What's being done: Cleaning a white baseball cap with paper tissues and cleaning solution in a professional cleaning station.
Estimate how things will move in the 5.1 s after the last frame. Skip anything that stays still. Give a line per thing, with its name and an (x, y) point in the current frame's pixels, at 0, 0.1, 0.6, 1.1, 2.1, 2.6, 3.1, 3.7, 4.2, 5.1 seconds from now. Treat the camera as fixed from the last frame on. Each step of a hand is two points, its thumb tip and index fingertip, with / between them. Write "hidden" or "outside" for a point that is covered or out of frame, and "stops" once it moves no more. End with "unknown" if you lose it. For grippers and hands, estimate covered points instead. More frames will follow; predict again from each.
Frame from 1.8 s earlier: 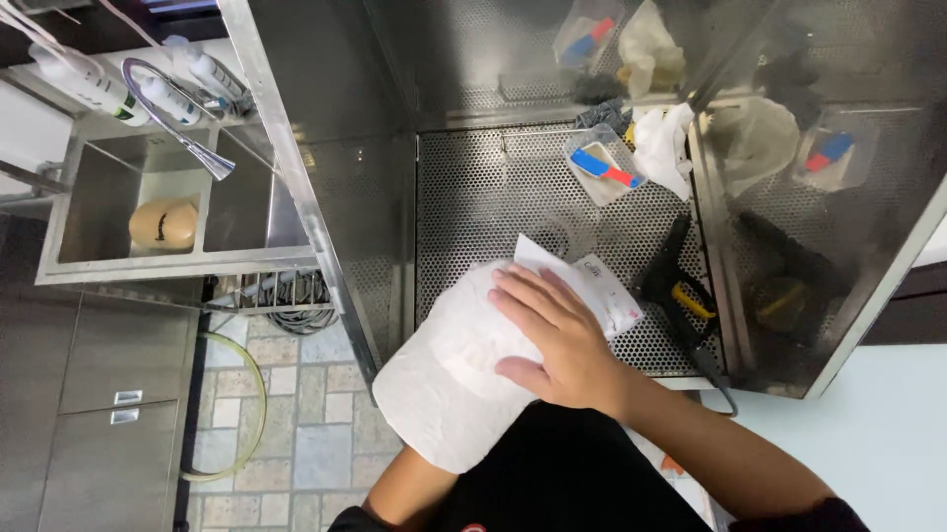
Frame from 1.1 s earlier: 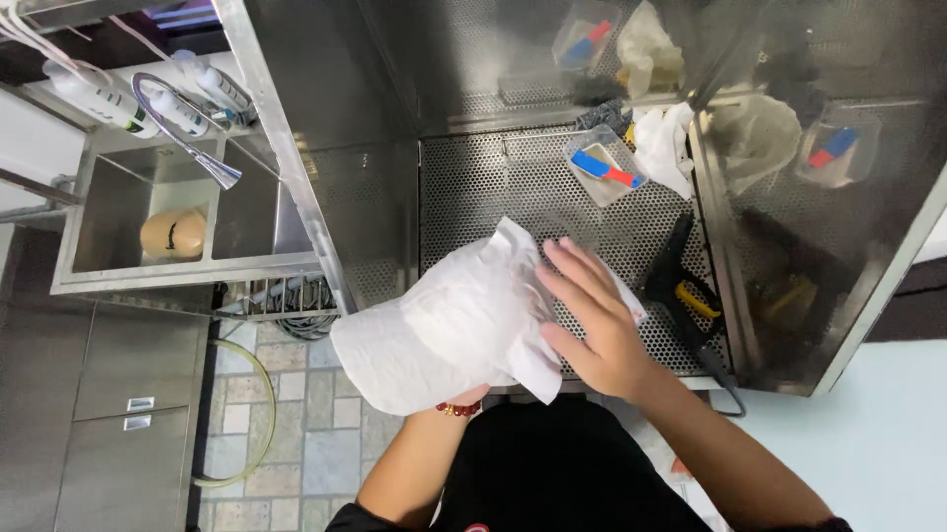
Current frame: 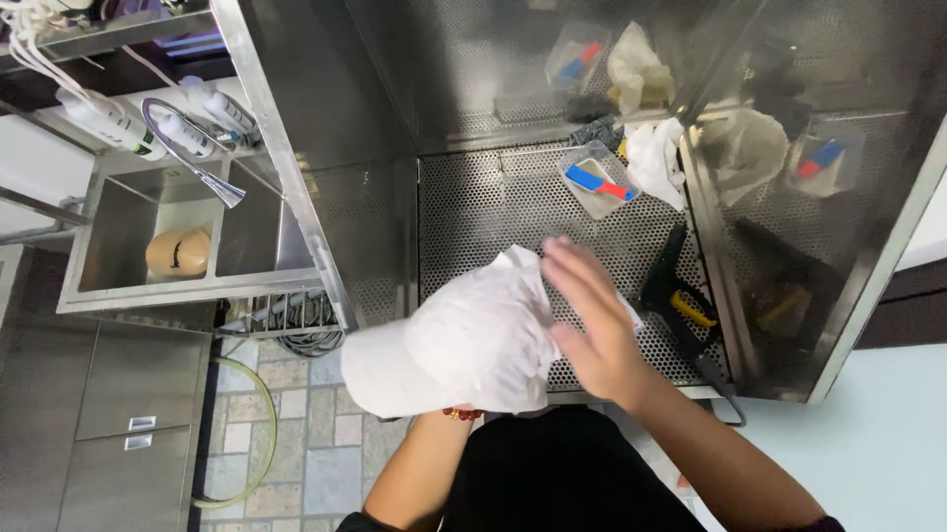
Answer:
white baseball cap: (451, 337) (453, 333) (460, 356) (433, 375) (446, 365) (451, 369) (448, 384) (461, 394) (471, 385) (445, 359)
white paper tissue: (496, 325) (497, 326) (493, 358) (474, 386) (467, 383) (473, 386) (477, 395) (487, 405) (496, 395) (457, 374)
left hand: (484, 303)/(508, 268) (485, 307)/(508, 271) (494, 331)/(502, 285) (518, 368)/(514, 313) (461, 371)/(490, 331) (464, 364)/(506, 336) (445, 361)/(492, 337) (437, 405)/(472, 383) (440, 406)/(471, 385) (450, 431)/(475, 409)
right hand: (546, 330)/(537, 268) (561, 310)/(552, 251) (549, 370)/(534, 323) (489, 416)/(460, 322) (528, 446)/(505, 357) (529, 451)/(515, 406) (536, 392)/(540, 376) (546, 410)/(554, 372) (541, 426)/(559, 403) (543, 396)/(520, 340)

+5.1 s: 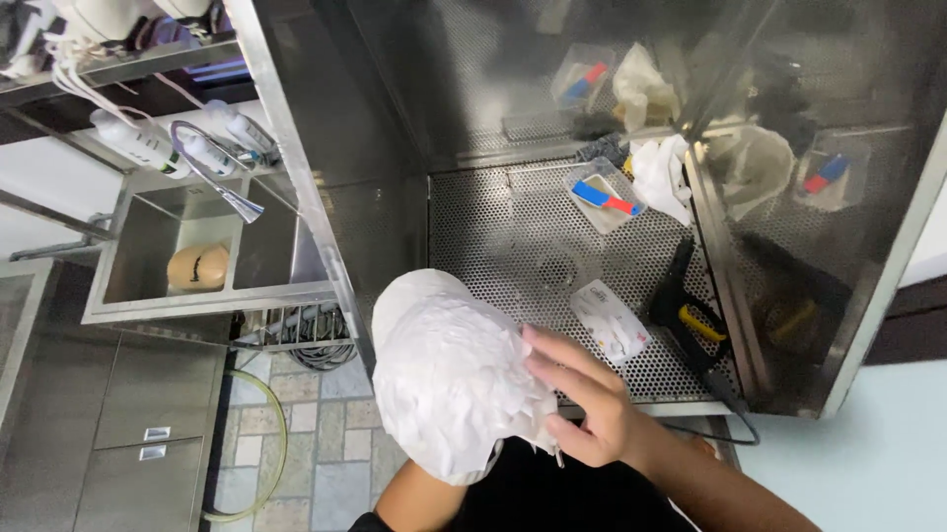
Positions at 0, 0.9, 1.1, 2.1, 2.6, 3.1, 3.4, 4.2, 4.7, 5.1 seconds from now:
white baseball cap: (451, 372) (471, 376) (473, 378) (533, 378) (556, 287) (551, 296) (538, 301) (522, 347) (526, 331) (515, 331)
white paper tissue: (463, 387) (497, 391) (499, 398) (556, 352) (558, 248) (552, 259) (546, 265) (523, 306) (522, 296) (513, 295)
left hand: (456, 445)/(481, 424) (483, 438)/(500, 422) (491, 434)/(507, 419) (574, 368)/(589, 355) (580, 334)/(586, 299) (544, 333)/(542, 278) (521, 346)/(543, 299) (540, 404)/(564, 355) (546, 402)/(570, 355) (571, 397)/(576, 359)
right hand: (547, 412)/(525, 355) (587, 365)/(601, 345) (579, 401)/(583, 395) (599, 337)/(592, 286) (615, 368)/(612, 335) (608, 377)/(624, 360) (613, 352)/(641, 273) (573, 319)/(551, 274) (561, 404)/(587, 367) (581, 376)/(607, 352)

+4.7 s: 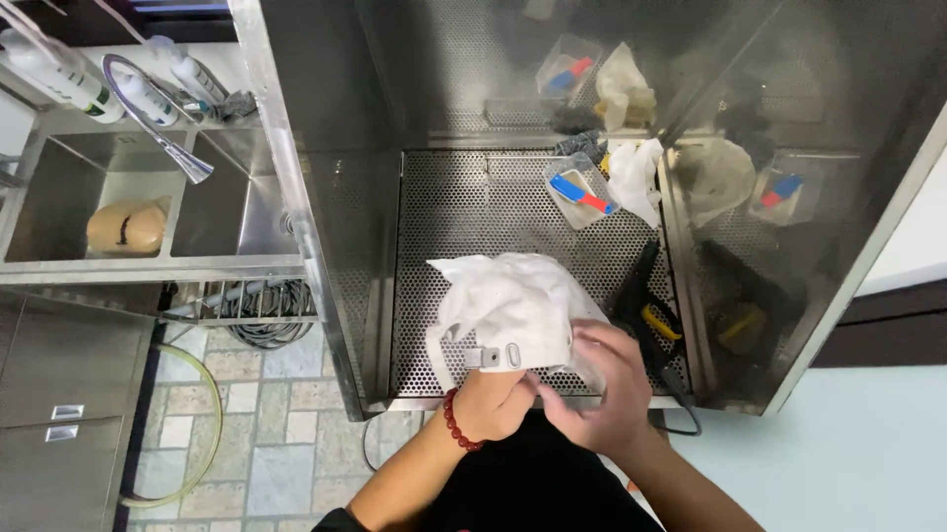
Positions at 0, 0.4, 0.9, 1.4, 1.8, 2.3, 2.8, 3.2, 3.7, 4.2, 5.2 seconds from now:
white baseball cap: (511, 313) (499, 313) (499, 304) (499, 301) (494, 317) (515, 317) (510, 314) (509, 334) (494, 332) (459, 337) (480, 328)
white paper tissue: (506, 278) (500, 276) (500, 266) (500, 263) (495, 281) (510, 285) (497, 290) (498, 307) (484, 303) (456, 313) (479, 306)
left hand: (529, 384)/(554, 337) (557, 379)/(562, 341) (534, 355)/(547, 323) (556, 351)/(569, 326) (556, 358)/(561, 333) (571, 378)/(580, 341) (503, 300)/(533, 277) (488, 293)/(518, 275) (443, 342)/(475, 325) (469, 314)/(503, 302) (451, 306)/(495, 298)
right hand: (543, 386)/(573, 349) (563, 359)/(592, 334) (580, 385)/(577, 351) (554, 329)/(560, 299) (563, 322)/(572, 301) (558, 316)/(591, 272) (553, 341)/(582, 313) (540, 343)/(536, 273) (535, 351)/(509, 306) (588, 295)/(604, 275) (608, 297)/(616, 297)

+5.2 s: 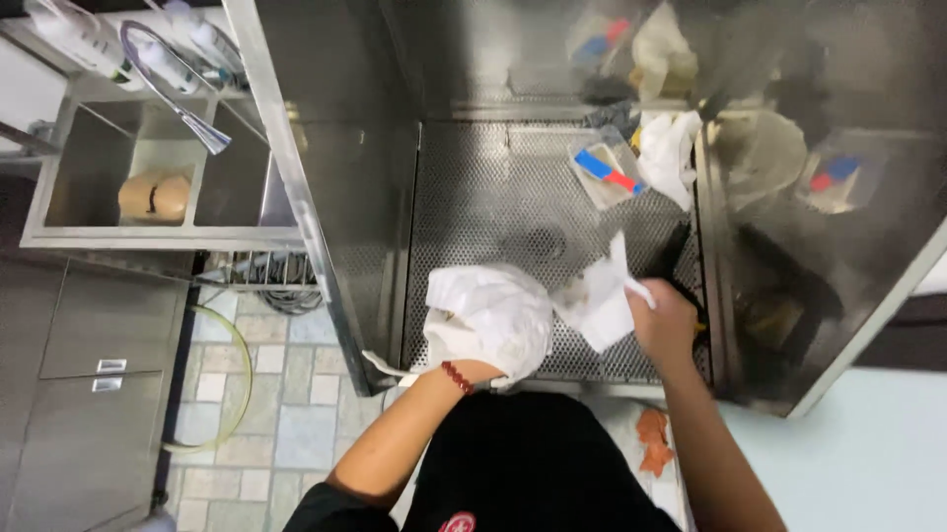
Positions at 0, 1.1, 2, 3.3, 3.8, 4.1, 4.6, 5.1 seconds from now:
white baseball cap: (488, 318) (536, 262) (542, 250) (527, 215) (452, 223) (464, 237) (459, 233) (457, 252)
white paper tissue: (488, 296) (513, 218) hidden (558, 204) (489, 192) (496, 206) (496, 205) (493, 232)
white paper tissue: (604, 299) (555, 319) (553, 241) (719, 263) (722, 251) (657, 302) (611, 343) (639, 243)
left hand: (460, 294)/(505, 288) (550, 266)/(588, 242) (588, 282)/(596, 245) (435, 252)/(481, 176) (481, 268)/(505, 260) (513, 292)/(517, 251) (476, 283)/(503, 251) (459, 289)/(475, 264)
right hand: (626, 293)/(635, 294) (578, 470)/(566, 395) (605, 256)/(588, 215) (762, 262)/(732, 202) (848, 311)/(723, 216) (581, 328)/(659, 231) (574, 345)/(603, 306) (679, 228)/(664, 212)

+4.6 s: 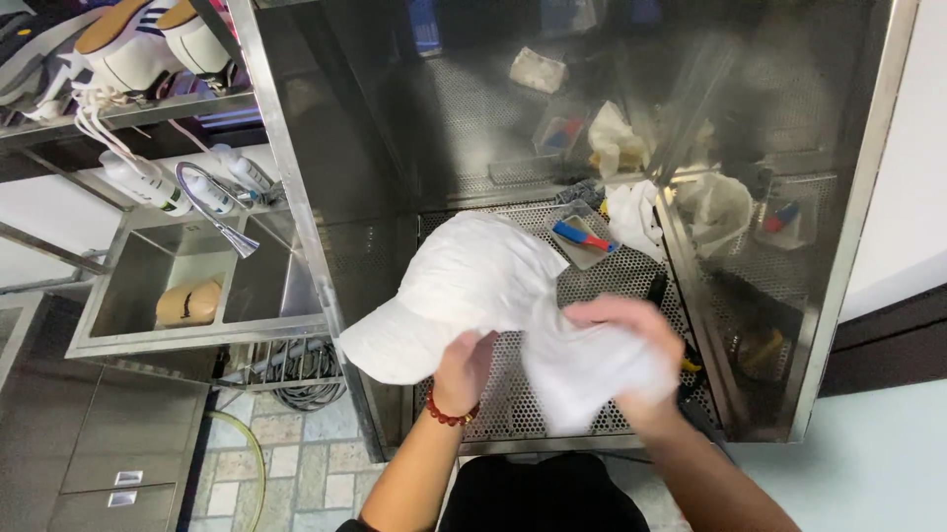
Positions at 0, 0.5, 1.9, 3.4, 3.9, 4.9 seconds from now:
white baseball cap: (456, 293) (456, 311) (494, 326) (497, 376) (558, 398) (575, 385)
white paper tissue: (485, 266) (486, 291) (512, 288) (484, 348) hidden hidden
white paper tissue: (589, 366) (614, 289) (569, 298) (548, 342) (555, 401) (567, 401)
left hand: (473, 335)/(495, 305) (460, 344)/(473, 321) (531, 357)/(543, 316) (513, 434)/(521, 398) (502, 346)/(504, 316) (542, 389)/(542, 349)
right hand: (558, 373)/(577, 334) (644, 271)/(632, 261) (591, 311)/(586, 278) (582, 301)/(555, 304) (549, 346)/(547, 367) (555, 354)/(576, 355)

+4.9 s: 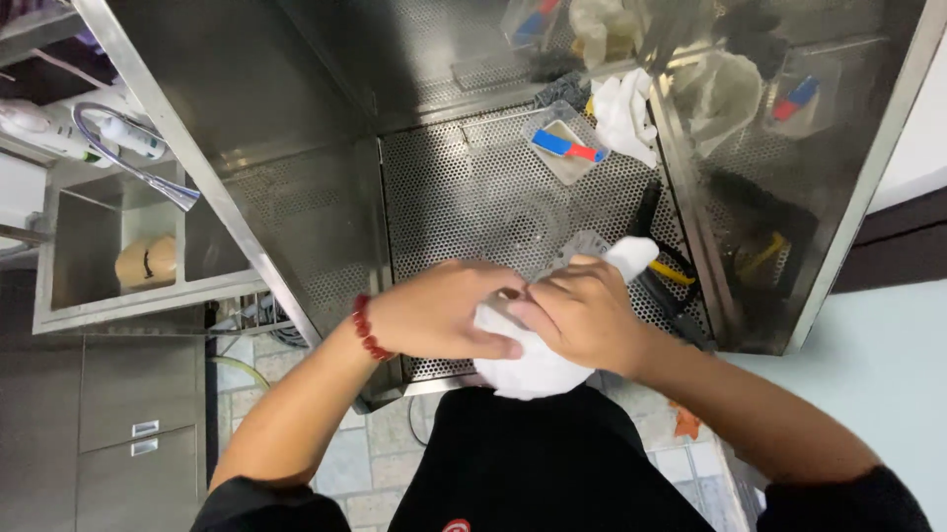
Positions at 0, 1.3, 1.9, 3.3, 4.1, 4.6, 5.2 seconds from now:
white baseball cap: (540, 340) (543, 338) (531, 338) (460, 283) (454, 282) (474, 288) (399, 272)
white paper tissue: hidden hidden hidden (460, 264) (455, 260) (460, 276) (390, 257)
white paper tissue: (533, 359) (538, 353) (530, 361) (506, 297) (490, 294) (511, 278) (432, 277)
left hand: (503, 350)/(502, 305) (522, 352)/(530, 328) (512, 344)/(526, 324) (476, 330)/(488, 277) (442, 300)/(481, 261) (418, 304)/(453, 265) (381, 293)/(396, 253)
right hand: (517, 308)/(542, 305) (495, 295)/(536, 280) (467, 321)/(500, 293) (554, 277)/(529, 223) (493, 311)/(502, 242) (514, 332)/(558, 277) (610, 272)/(622, 252)

